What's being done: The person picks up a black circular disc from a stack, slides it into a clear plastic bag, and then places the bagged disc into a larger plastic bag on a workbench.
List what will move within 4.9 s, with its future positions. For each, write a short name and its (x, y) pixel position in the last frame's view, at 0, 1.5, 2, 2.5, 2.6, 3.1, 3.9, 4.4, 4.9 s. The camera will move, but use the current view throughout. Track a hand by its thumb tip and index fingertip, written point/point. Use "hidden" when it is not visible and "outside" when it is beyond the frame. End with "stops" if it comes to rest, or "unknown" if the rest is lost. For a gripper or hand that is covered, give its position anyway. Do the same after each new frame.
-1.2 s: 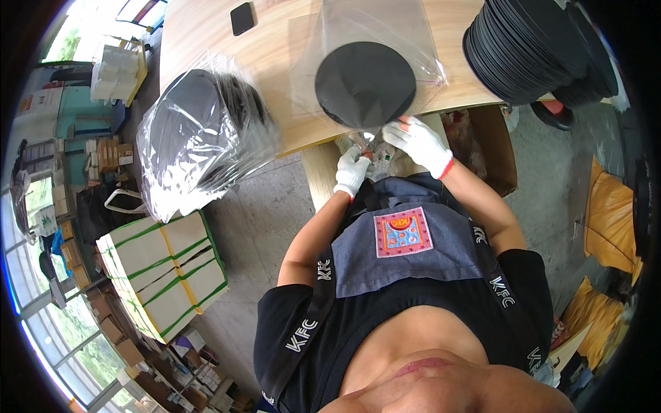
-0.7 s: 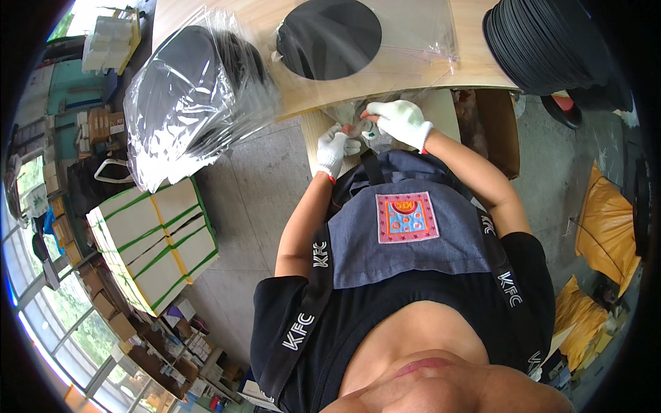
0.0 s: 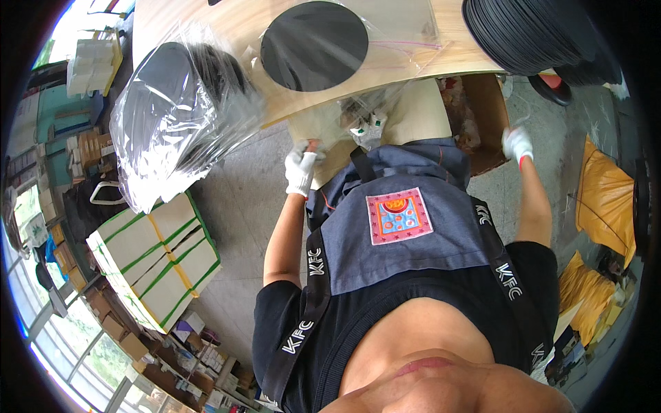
black circular disc: (314, 45) (322, 69) (288, 44) (153, 107) (155, 108) (154, 101) stops
clear plastic bag: (318, 62) (318, 71) (286, 49) (150, 115) (152, 115) (155, 106) stops
black circular disc: (563, 19) (563, 19) (563, 19) (563, 19) (563, 19) hidden (539, 12) (422, 5) (392, 35)
left hand: (313, 148)/(312, 143) (303, 133)/(300, 131) (238, 81)/(235, 74) (162, 162)/(144, 153) (159, 162)/(147, 152) (139, 206)/(126, 207) (331, 57)/(324, 30) (334, 7)/outside (335, 39)/(316, 28)
right hand: (506, 135)/(506, 133) (346, 114)/(333, 96) (366, 61)/(359, 76) (189, 86)/(205, 91) (223, 64)/(228, 66) outside (597, 78)/(584, 76) (488, 53)/(485, 34) (441, 62)/(439, 60)

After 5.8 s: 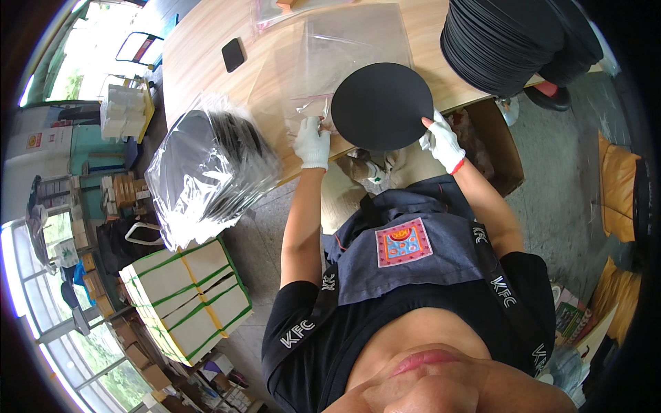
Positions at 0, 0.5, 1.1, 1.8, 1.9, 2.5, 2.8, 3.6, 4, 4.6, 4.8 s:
black circular disc: (382, 106) (358, 109) (386, 116) (365, 110) (368, 112) (371, 121) (369, 119) (335, 103) (329, 111) stops
clear plastic bag: (346, 68) (312, 103) (365, 105) (362, 98) (367, 101) (373, 108) (375, 107) (355, 99) (352, 106) (367, 102) (351, 102)
left hand: (323, 128)/(320, 121) (310, 158)/(308, 150) (359, 170)/(344, 159) (337, 151)/(352, 151) (346, 151)/(357, 152) (366, 154)/(368, 149) (374, 160)/(376, 156) (339, 176)/(342, 174) (335, 186)/(342, 185) (325, 173)/(337, 171) (337, 158)/(341, 153)
right hand: (424, 119)/(420, 106) (403, 112)/(397, 100) (421, 151)/(420, 146) (412, 140)/(404, 140) (413, 143)/(405, 143) (413, 156)/(412, 157) (406, 156)/(402, 157) (367, 132)/(354, 117) (347, 185)/(348, 181) (509, 149)/(513, 150) (498, 197)/(499, 193)

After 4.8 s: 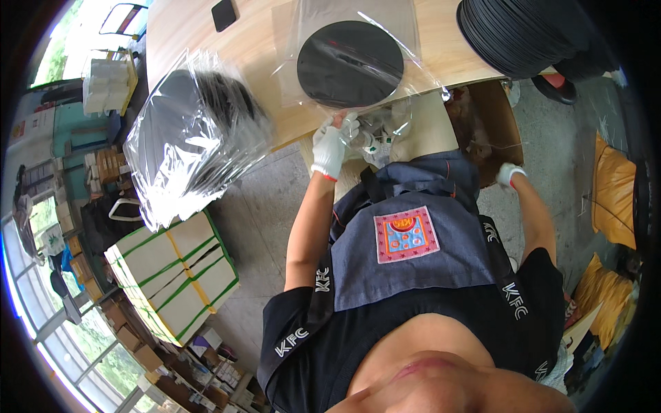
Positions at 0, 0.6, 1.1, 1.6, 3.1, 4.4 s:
black circular disc: (350, 64) (350, 64) (350, 64) (350, 95) (170, 135) (167, 130)
clear plastic bag: (352, 66) (346, 70) (344, 76) (352, 96) (173, 136) (170, 135)
left hand: (336, 124)/(340, 120) (316, 145)/(321, 132) (319, 157)/(320, 153) (306, 147)/(311, 148) (181, 159)/(163, 146) (415, 48)/(427, 43)
right hand: (498, 178)/(500, 174) (411, 98)/(394, 88) (418, 113)/(402, 103) (410, 104)/(417, 103) (234, 110)/(238, 115) (533, 8)/outside

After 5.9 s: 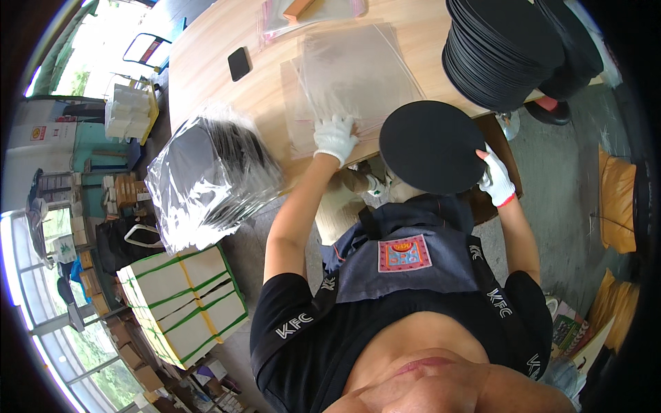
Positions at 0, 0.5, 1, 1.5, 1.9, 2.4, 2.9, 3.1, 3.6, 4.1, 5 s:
black circular disc: (433, 147) (388, 131) (382, 105) (351, 125) (305, 137) (305, 137) (305, 137) (305, 137) (318, 146) (329, 144) (167, 177)
clear plastic bag: (349, 77) (347, 89) (354, 97) (353, 111) (320, 124) (325, 136) (331, 137) (328, 138) (329, 141) (336, 140) (170, 179)
left hand: (351, 137)/(348, 120) (324, 131)/(324, 122) (364, 152)/(348, 140) (369, 181)/(371, 178) (347, 191)/(350, 193) (339, 206)/(345, 206) (316, 218)/(317, 215) (318, 208)/(318, 196) (321, 212)/(319, 205) (308, 197)/(310, 193) (140, 244)/(136, 233)
right hand: (478, 152)/(469, 139) (427, 138)/(422, 127) (410, 141)/(414, 126) (396, 159)/(388, 155) (360, 179)/(362, 185) (343, 205)/(343, 199) (505, 175)/(510, 172) (456, 159)/(462, 151) (392, 150)/(385, 145) (378, 125)/(382, 112) (217, 149)/(223, 150)

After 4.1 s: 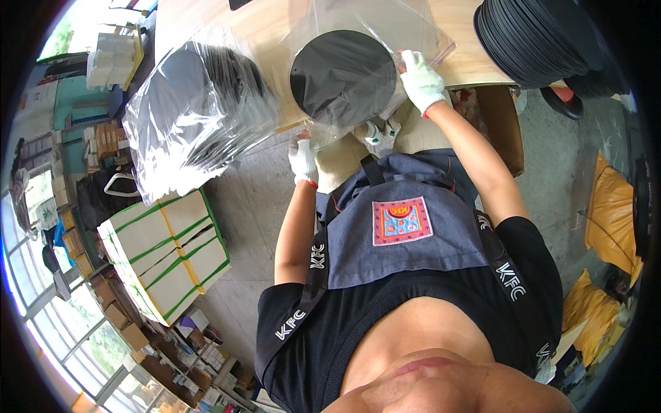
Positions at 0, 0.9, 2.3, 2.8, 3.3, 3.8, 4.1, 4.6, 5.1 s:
black circular disc: (343, 78) (141, 114) (171, 94) stops
clear plastic bag: (344, 78) (146, 117) (172, 100) stops
black circular disc: (561, 16) (561, 16) (558, 14) (525, 20) (402, 52) (438, 126) (404, 69) (404, 50) (354, 55)
clear plastic bag: hidden (374, 34) (374, 34) (374, 34) (374, 34) (374, 29) (364, 29) (374, 35) (357, 46)
left hand: (306, 136)/(308, 133) (113, 195)/(109, 182) (363, 87)/(351, 61) (363, 55)/(355, 20) (360, 54)/(348, 49) (350, 83)/(351, 69) (332, 88)/(335, 78) (369, 114)/(362, 102) (368, 132)/(373, 130)
right hand: (396, 69)/(401, 56) (210, 73)/(216, 75) (569, 64)/(573, 49) (570, 65)/(563, 63) (454, 72)/(458, 65) (482, 120)/(468, 105) (443, 95)/(437, 80) (422, 103)/(424, 90) (392, 105)/(382, 90)

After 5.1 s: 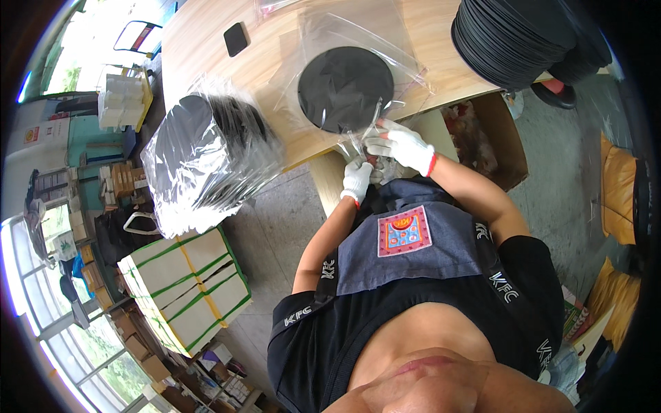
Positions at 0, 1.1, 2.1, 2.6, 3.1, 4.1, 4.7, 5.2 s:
black circular disc: (346, 90) (326, 93) (351, 117) (353, 118) (352, 99) (355, 93) stops
clear plastic bag: (348, 81) (329, 104) (347, 120) (350, 120) (352, 101) stops
left hand: (370, 161)/(374, 158) (331, 180)/(339, 182) (306, 177)/(317, 181) (363, 204)/(351, 180) (331, 141)/(335, 140) (321, 162)/(328, 160) (337, 161)/(344, 162) (354, 172)/(361, 159)
right hand: (387, 133)/(377, 119) (414, 118)/(409, 121) (402, 114)/(404, 107) (414, 120)/(414, 114) (436, 126)/(436, 122) (398, 171)/(397, 151) (399, 159)/(393, 151) (434, 119)/(417, 102)

